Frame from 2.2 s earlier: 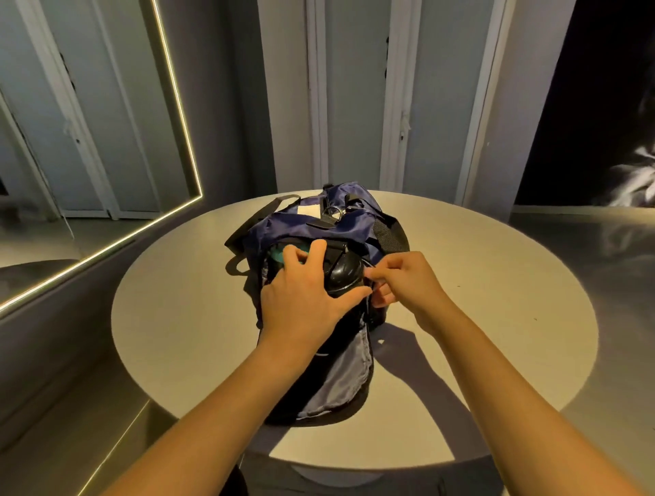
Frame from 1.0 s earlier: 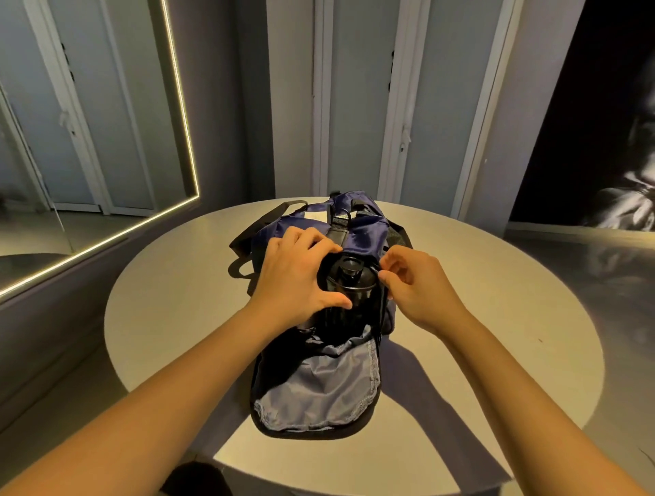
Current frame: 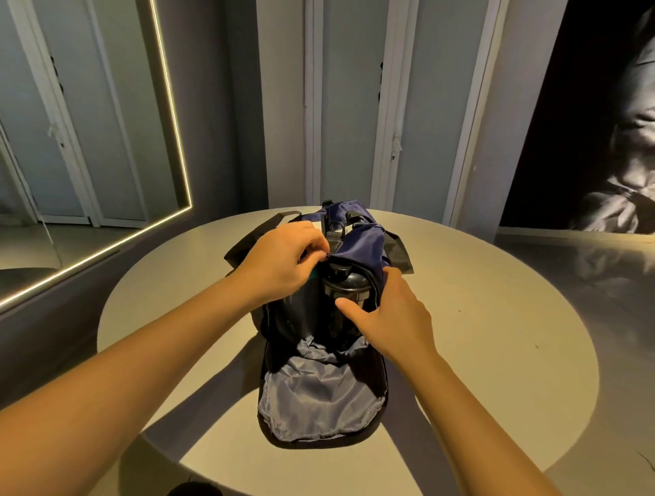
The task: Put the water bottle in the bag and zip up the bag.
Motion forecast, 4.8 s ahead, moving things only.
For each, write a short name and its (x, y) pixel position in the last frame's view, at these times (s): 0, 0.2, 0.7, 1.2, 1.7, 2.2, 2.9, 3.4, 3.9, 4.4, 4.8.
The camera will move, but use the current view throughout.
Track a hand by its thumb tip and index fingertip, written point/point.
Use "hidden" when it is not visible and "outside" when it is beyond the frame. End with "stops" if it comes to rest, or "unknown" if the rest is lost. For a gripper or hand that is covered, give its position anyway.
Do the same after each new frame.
black water bottle: (347, 303) (347, 302) (351, 294) (354, 296) (356, 295) (354, 291) (354, 291) (354, 291) hidden hidden hidden
left hand: (326, 254)/(328, 249) (321, 251)/(320, 245) (321, 252)/(317, 250) (297, 293)/(287, 260) (309, 291)/(297, 250) (300, 298)/(291, 256) (352, 316)/(342, 249) (383, 419)/(367, 369) (334, 308)/(337, 295) (371, 291)/(366, 271) (370, 279)/(362, 284)
right hand: (338, 297)/(372, 277) (329, 296)/(372, 278) (345, 277)/(386, 268) (351, 297)/(378, 309) (347, 305)/(383, 309) (356, 309)/(375, 312) (385, 344)/(380, 341) (393, 336)/(389, 346) (390, 322)/(392, 336) (364, 271)/(370, 292) (382, 295)/(382, 300)

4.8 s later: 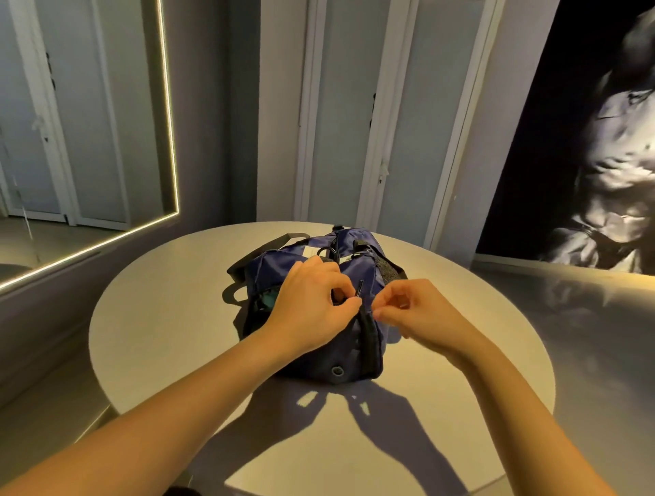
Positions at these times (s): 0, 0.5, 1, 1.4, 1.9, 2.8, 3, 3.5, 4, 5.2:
navy blue duffel bag: (317, 304) (321, 303) (307, 305) (304, 306) (312, 307) (318, 299) (307, 302) (291, 298) (279, 301) (288, 312)
left hand: (362, 294)/(355, 298) (326, 279)/(317, 288) (256, 286)/(258, 299) (252, 288)/(251, 297) (242, 347)/(234, 357) (321, 299)/(327, 278) (287, 296)/(296, 281) (210, 237)/(212, 219) (211, 264)/(200, 249) (334, 260)/(330, 261)
right hand: (372, 309)/(372, 313) (356, 313)/(367, 316) (269, 287)/(282, 276) (267, 285)/(271, 278) (283, 278)/(289, 281) (360, 290)/(357, 277) (341, 291)/(351, 295) (205, 322)/(212, 275) (319, 316)/(321, 308) (398, 271)/(390, 276)

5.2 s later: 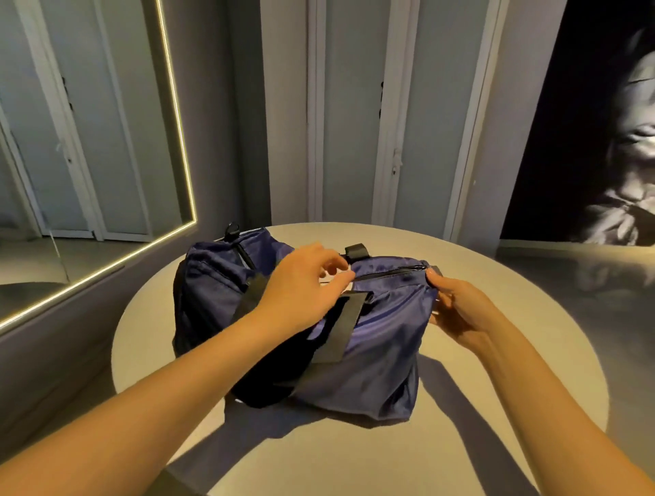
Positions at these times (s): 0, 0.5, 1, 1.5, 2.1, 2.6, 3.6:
navy blue duffel bag: (307, 325) (317, 334) (323, 336) (316, 334) (317, 331) (328, 316) (358, 277)
left hand: (351, 269)/(347, 269) (425, 275)/(410, 284) (360, 245)/(338, 255) (358, 227)/(339, 233) (248, 203)/(238, 217) (244, 218)/(227, 218) (314, 261)/(281, 231)
right hand: (422, 274)/(414, 279) (432, 287)/(415, 293) (437, 284)/(427, 294) (363, 249)/(387, 251) (381, 249)/(388, 259) (389, 229)/(393, 243) (398, 284)/(430, 257)

